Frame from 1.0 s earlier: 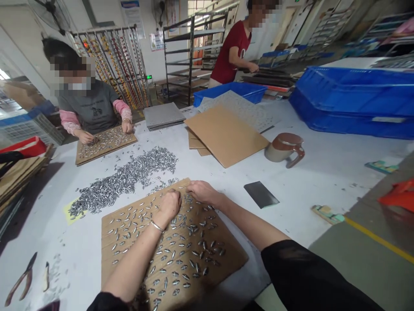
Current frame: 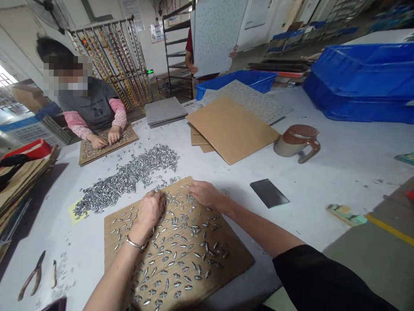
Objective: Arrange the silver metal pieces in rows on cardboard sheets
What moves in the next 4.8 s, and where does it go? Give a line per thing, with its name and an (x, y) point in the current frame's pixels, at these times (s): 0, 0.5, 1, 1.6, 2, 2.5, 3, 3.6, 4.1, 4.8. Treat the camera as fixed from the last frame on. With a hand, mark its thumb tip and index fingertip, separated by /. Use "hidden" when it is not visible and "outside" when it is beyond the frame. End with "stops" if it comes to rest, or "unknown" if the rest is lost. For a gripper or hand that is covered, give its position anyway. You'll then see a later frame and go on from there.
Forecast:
small silver metal piece: (162, 195) (153, 200) (167, 198) (169, 200) (173, 200) (166, 213) (159, 226) (143, 240) (146, 235) (165, 221)
left hand: (161, 198)/(162, 200) (154, 203)/(156, 205) (166, 201)/(168, 205) (167, 205)/(169, 208) (172, 207)/(175, 211) (164, 218)/(167, 224) (157, 231)/(161, 237) (143, 243)/(144, 249) (146, 240)/(148, 245) (164, 224)/(168, 230)
right hand: (192, 194)/(193, 197) (190, 194)/(191, 197) (188, 191)/(188, 192) (183, 202)/(184, 203) (187, 207)/(190, 211) (184, 212)/(185, 214) (181, 220)/(184, 223) (174, 231)/(176, 234) (176, 225)/(176, 228) (180, 218)/(180, 220)

